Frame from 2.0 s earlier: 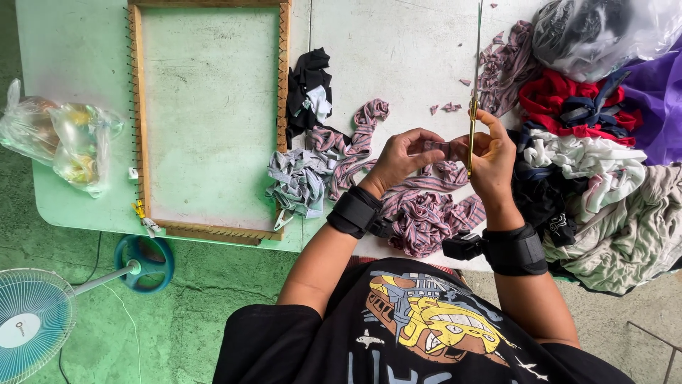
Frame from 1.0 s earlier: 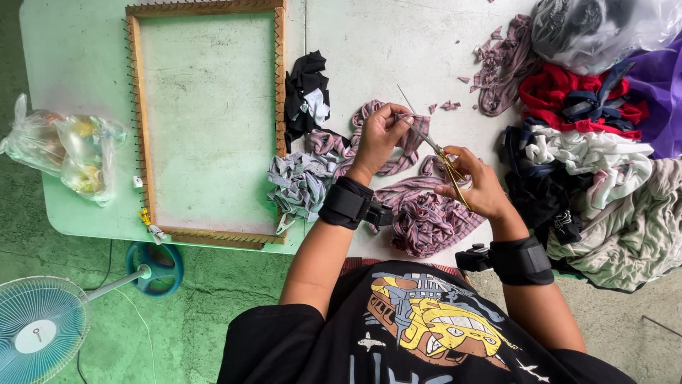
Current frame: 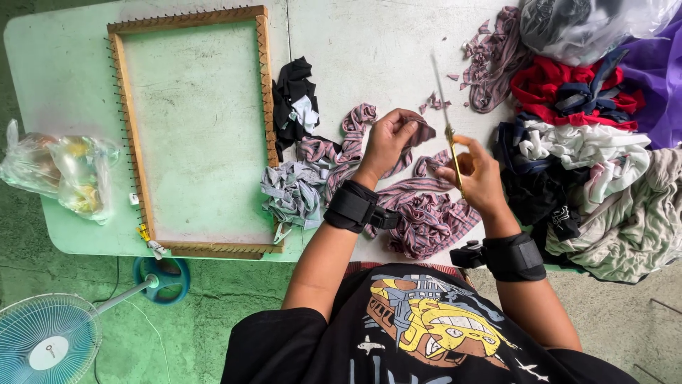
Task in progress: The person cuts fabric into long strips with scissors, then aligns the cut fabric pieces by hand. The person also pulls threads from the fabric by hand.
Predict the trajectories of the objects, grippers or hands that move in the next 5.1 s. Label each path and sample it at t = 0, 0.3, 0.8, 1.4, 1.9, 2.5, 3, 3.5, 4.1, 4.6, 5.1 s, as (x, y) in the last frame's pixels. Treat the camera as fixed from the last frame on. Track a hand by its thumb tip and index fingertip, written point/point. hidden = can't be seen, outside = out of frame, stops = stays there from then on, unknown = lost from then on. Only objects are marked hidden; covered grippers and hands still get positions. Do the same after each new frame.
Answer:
gold-handled scissors: (449, 130) (454, 100) (450, 97) (451, 101) (435, 161) (433, 153) (436, 148) (446, 105) (604, 77) (501, 127) (482, 127)
pink striped fabric strip: (419, 134) (430, 150) (422, 148) (424, 154) (405, 147) (407, 145) (421, 145) (430, 156) (432, 139) (409, 187) (409, 187)
pink striped fabric strip: (353, 139) (353, 139) (353, 139) (353, 139) (353, 139) (353, 139) (353, 139) (353, 139) (353, 139) (353, 139) (364, 117)
left hand: (415, 122)/(418, 121) (429, 142)/(429, 136) (424, 142)/(424, 135) (418, 145)/(419, 142) (404, 128)/(405, 126) (405, 128)/(404, 125) (419, 131)/(418, 128) (434, 138)/(436, 129) (331, 170)/(329, 173) (353, 197)/(348, 190) (381, 137)/(386, 123)
right hand: (437, 172)/(453, 141) (434, 142)/(457, 109) (428, 140)/(453, 105) (431, 144)/(454, 109) (429, 198)/(441, 157) (428, 189)/(439, 158) (430, 184)/(442, 155) (427, 147)/(443, 114) (554, 110)/(593, 84) (492, 154)/(504, 135) (471, 160)/(487, 135)

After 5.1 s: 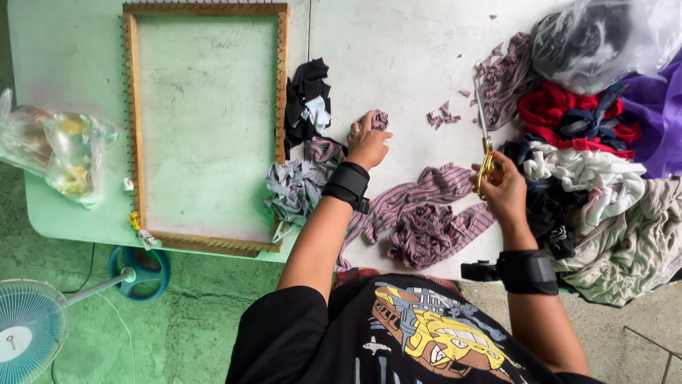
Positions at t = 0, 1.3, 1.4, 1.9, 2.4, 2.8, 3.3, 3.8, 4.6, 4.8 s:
gold-handled scissors: (487, 143) (595, 100) (567, 101) (457, 119) (461, 117) (462, 147) (457, 194) (450, 192) stops
pink striped fabric strip: (377, 123) (439, 147) (434, 150) (439, 185) (442, 181) (403, 169) (396, 167) (401, 170) (397, 177) (398, 178)
left hand: (386, 145)/(392, 131) (332, 140)/(329, 143) (339, 140)/(338, 145) (432, 165)/(432, 147) (429, 165)/(421, 166) (406, 149)/(409, 129) (400, 151)/(409, 128) (406, 167)/(413, 145) stops
right hand: (474, 175)/(491, 152) (548, 128)/(585, 107) (529, 131)/(564, 106) (449, 160)/(461, 128) (448, 155)/(469, 124) (465, 188)/(463, 154) (481, 232)/(462, 200) (478, 227)/(453, 197) (463, 222)/(452, 198) (462, 223)/(453, 198)

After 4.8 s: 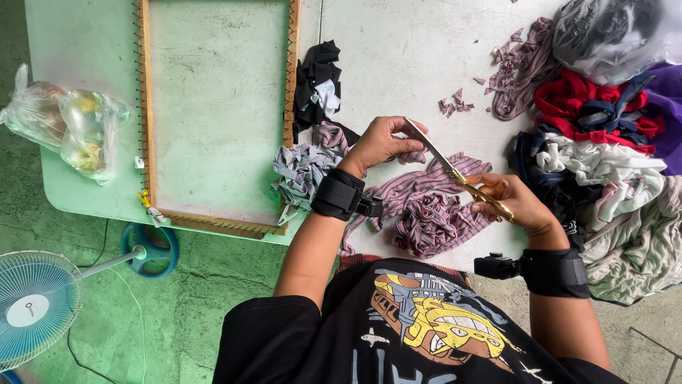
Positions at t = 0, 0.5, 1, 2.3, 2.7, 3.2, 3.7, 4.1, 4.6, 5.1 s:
gold-handled scissors: (458, 176) (478, 112) (483, 105) (492, 99) (496, 97) (492, 96) (490, 97) (485, 98) (481, 103) (486, 124)
pink striped fabric strip: (412, 150) (445, 136) (448, 138) (453, 145) (454, 142) (452, 138) (449, 141) (446, 141) (445, 145) (432, 137)
left hand: (420, 146)/(425, 132) (442, 145)/(453, 116) (435, 138)/(453, 122) (455, 148)/(465, 126) (458, 145)/(463, 124) (448, 135)/(457, 127) (439, 132)/(451, 130) (444, 142)/(449, 133) (445, 144)/(449, 139) (434, 123)/(438, 121)
right hand: (472, 209)/(464, 184) (468, 150)/(471, 120) (454, 146)/(480, 115) (458, 134)/(495, 102) (457, 132)/(498, 98) (454, 134)/(492, 104) (453, 136)/(491, 105) (455, 138)/(486, 108) (454, 141)/(484, 110) (465, 159)/(485, 132)

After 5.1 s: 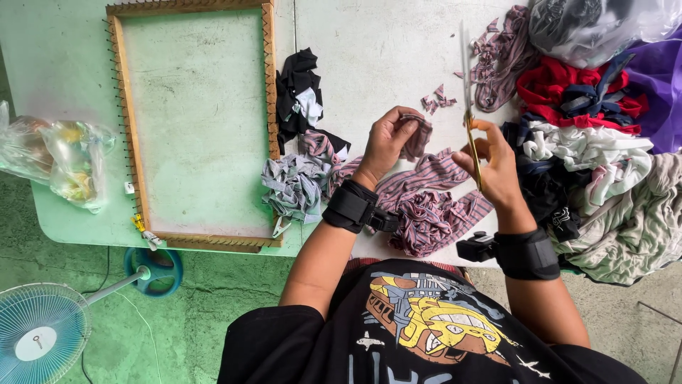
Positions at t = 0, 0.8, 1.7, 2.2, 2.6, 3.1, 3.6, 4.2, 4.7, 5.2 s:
gold-handled scissors: (469, 119) (447, 146) (457, 129) (458, 95) (453, 95) (459, 95) (451, 130) (440, 147) (442, 142) (464, 115)
pink striped fabric strip: (417, 137) (425, 133) (426, 134) (436, 142) (437, 130) (431, 137) (416, 136) (423, 135) (428, 139) (439, 160)
left hand: (417, 122)/(422, 120) (425, 119)/(423, 120) (428, 122)/(431, 121) (433, 133)/(433, 123) (437, 140)/(439, 124) (429, 137)/(432, 133) (416, 127)/(418, 123) (421, 125)/(421, 123) (427, 127)/(428, 126) (447, 153)/(439, 140)
right hand: (451, 156)/(470, 127) (439, 186)/(454, 154) (443, 167)/(461, 141) (442, 134)/(463, 100) (436, 133)/(458, 102) (435, 135)/(461, 104) (440, 169)/(454, 133) (433, 185)/(446, 155) (434, 177)/(446, 151) (444, 156)/(466, 124)

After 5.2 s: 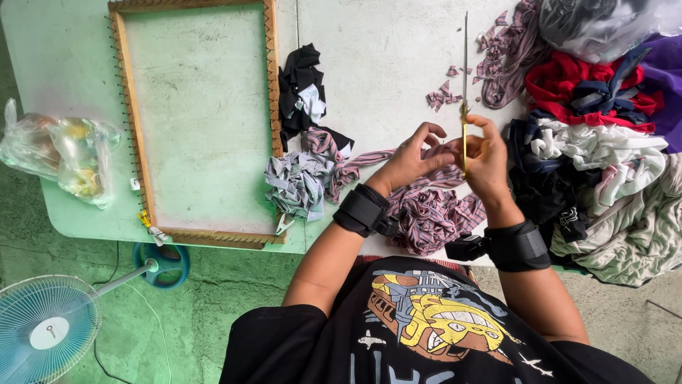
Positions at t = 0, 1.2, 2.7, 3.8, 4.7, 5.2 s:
gold-handled scissors: (465, 110) (480, 120) (535, 83) (437, 113) (446, 101) (441, 109)
pink striped fabric strip: (439, 156) (408, 186) stops
pink striped fabric strip: (321, 142) (317, 144) (422, 129) (414, 137) (428, 147) (424, 148)
left hand: (447, 149)/(440, 135) (340, 156)/(338, 159) (353, 131)/(354, 131) (398, 140)/(397, 136) (422, 153)/(419, 148) (420, 149)/(416, 147)
right hand: (445, 151)/(467, 119) (470, 152)/(488, 128) (503, 121)/(533, 92) (425, 153)/(443, 119) (438, 141)/(451, 111) (433, 147)/(445, 120)

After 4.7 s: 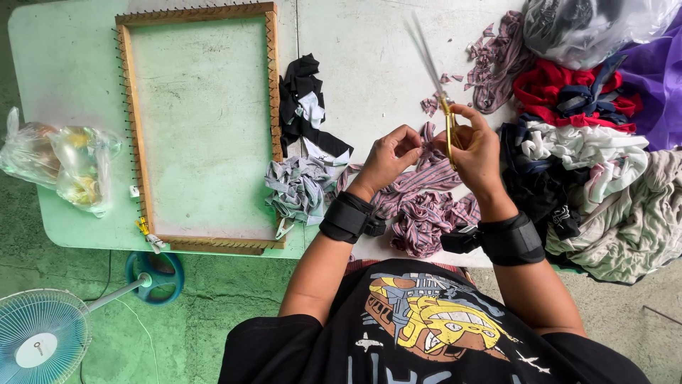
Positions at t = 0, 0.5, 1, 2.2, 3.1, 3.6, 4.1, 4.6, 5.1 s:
gold-handled scissors: (443, 101) (439, 109) (461, 98) (438, 142) (444, 132) (490, 127) (502, 134) (473, 138) (457, 141)
pink striped fabric strip: (427, 142) (424, 143) (429, 140) (418, 120) (418, 130) (417, 142) (391, 145) (395, 146) (398, 146)
left hand: (421, 152)/(418, 147) (419, 147)/(414, 145) (424, 145)/(418, 141) (418, 111)/(417, 114) (415, 114)/(414, 116) (418, 159)/(429, 153) (387, 157)/(377, 148) (396, 150)/(394, 152) (403, 155)/(397, 152)
right hand: (436, 140)/(449, 111) (431, 146)/(443, 120) (443, 141)/(462, 106) (426, 183)/(443, 141) (432, 169)/(447, 142) (472, 153)/(486, 139) (483, 158)/(498, 145) (456, 165)/(472, 148) (443, 172)/(460, 151)

